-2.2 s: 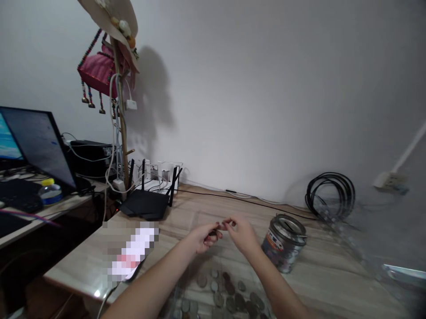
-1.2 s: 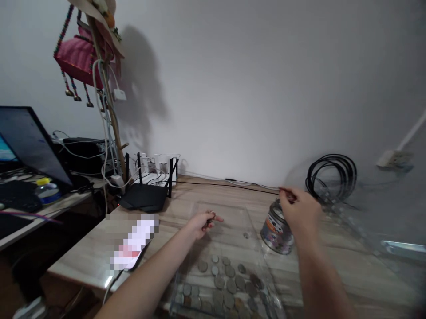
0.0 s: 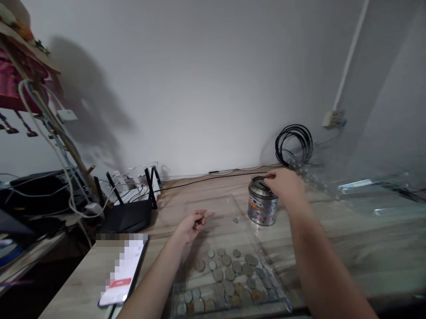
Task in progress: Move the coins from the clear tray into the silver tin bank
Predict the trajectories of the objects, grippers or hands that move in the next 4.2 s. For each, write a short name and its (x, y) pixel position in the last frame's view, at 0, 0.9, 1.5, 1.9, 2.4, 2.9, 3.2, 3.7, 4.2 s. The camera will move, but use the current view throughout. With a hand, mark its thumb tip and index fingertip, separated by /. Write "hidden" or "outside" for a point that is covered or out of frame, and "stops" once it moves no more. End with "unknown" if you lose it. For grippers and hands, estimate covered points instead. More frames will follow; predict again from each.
left hand: (204, 215)/(205, 211) (203, 216)/(208, 210) (206, 213)/(205, 206) (214, 215)/(209, 200) (200, 212)/(205, 207) (194, 205)/(205, 207) (196, 206)/(205, 206) stops
right hand: (269, 181)/(266, 179) (226, 191)/(225, 192) (255, 177)/(253, 177) (206, 212)/(202, 212) (267, 182)/(264, 181) (215, 200)/(215, 203) (264, 180)/(264, 180) (258, 184)/(257, 185) (261, 184)/(263, 184)

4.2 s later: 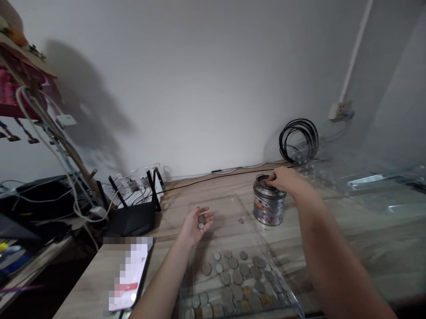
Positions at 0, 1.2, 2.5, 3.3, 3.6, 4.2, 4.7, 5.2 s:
left hand: (201, 209)/(208, 208) (206, 210)/(208, 214) (198, 202)/(210, 208) (225, 269)/(228, 244) (225, 277)/(227, 257) (233, 296)/(242, 292) (218, 305)/(225, 309) (209, 313)/(223, 304)
right hand: (266, 183)/(268, 184) (204, 224)/(201, 225) (209, 215)/(209, 220) (240, 183)/(238, 183) (232, 249)/(226, 244) (247, 300)/(233, 286) (270, 291)/(270, 303) unknown

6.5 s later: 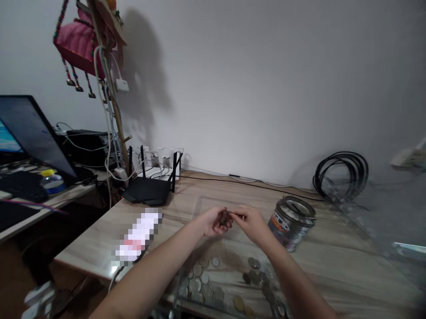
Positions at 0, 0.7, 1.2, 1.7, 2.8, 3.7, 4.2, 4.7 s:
left hand: (227, 208)/(231, 219) (228, 218)/(233, 217) (227, 212)/(232, 214) (227, 214)/(230, 216) (230, 211)/(235, 215) (227, 222)/(235, 219) (233, 219)/(225, 201) (229, 221)/(235, 210)
right hand: (230, 214)/(226, 219) (300, 200)/(301, 201) (246, 208)/(242, 206) (234, 217)/(229, 218) (227, 218)/(223, 211) (296, 203)/(296, 204) (245, 205)/(240, 204) (267, 203)/(262, 201)

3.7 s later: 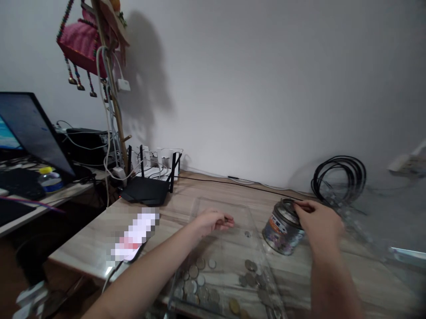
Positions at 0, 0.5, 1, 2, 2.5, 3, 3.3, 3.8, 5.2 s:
small stack of coins: hidden hidden hidden hidden hidden (240, 267) (218, 263) (218, 281) (196, 277)
left hand: (224, 223)/(232, 220) (230, 220)/(223, 202) (227, 222)/(232, 211) (225, 220)/(231, 218) (225, 223)/(234, 224) (205, 263)/(207, 261) (195, 265)/(199, 265) (187, 265)/(191, 261) (183, 251)/(187, 248)
right hand: (293, 205)/(293, 206) (242, 206)/(238, 205) (264, 205)/(259, 202) (251, 257)/(242, 254) (250, 282)/(244, 276) (242, 280)/(235, 276) (219, 282)/(211, 273) (222, 303)/(215, 299) (200, 297)/(191, 291)

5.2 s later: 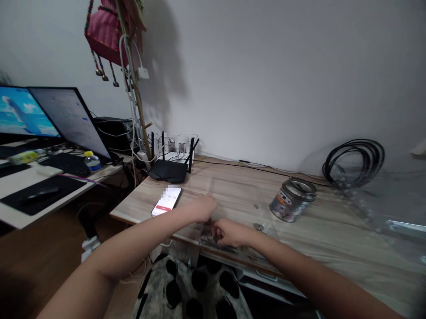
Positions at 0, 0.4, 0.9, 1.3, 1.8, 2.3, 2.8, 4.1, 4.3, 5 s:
handful of coins: hidden hidden hidden hidden (221, 214) (211, 209) (207, 207) (227, 197) stops
small stack of coins: (217, 232) (242, 231) (256, 242) (250, 237) hidden hidden hidden hidden hidden hidden
left hand: (206, 214)/(209, 213) (214, 240)/(222, 238) (209, 239)/(216, 244) (210, 238)/(215, 242) (223, 205)/(226, 206) (211, 201)/(213, 201) (206, 198)/(208, 197) (236, 194)/(237, 194) (234, 193)/(235, 191) (240, 189)/(237, 191)
right hand: (220, 244)/(213, 240) (241, 239)/(239, 237) (256, 251)/(254, 247) (249, 244)/(249, 239) (230, 207)/(229, 206) (229, 244)/(224, 239) (214, 241)/(212, 238) (276, 175)/(271, 175) (301, 178)/(298, 178) (251, 183)/(249, 181)

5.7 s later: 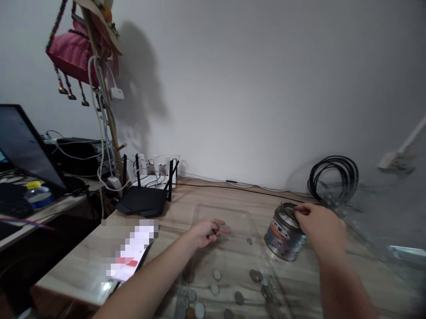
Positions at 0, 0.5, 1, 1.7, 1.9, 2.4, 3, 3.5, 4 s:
handful of coins: (214, 231) (218, 235) (212, 231) (216, 240) (211, 231) (215, 232) (215, 234) (210, 228) (214, 232)
silver coin: hidden hidden hidden (231, 221) (285, 201) hidden hidden hidden hidden
left hand: (220, 230)/(224, 222) (228, 225)/(223, 210) (218, 231)/(222, 221) (226, 235)/(228, 221) (218, 232)/(221, 221) (223, 224)/(223, 218) (216, 211)/(229, 225) (208, 211)/(221, 218) (212, 208)/(226, 220)
right hand: (299, 211)/(296, 213) (224, 223)/(219, 225) (296, 208)/(295, 210) (234, 217)/(232, 222) (284, 201)/(283, 203) (291, 202)/(290, 202) (246, 213)/(246, 216) (284, 203)/(284, 203) (220, 237)/(212, 236)

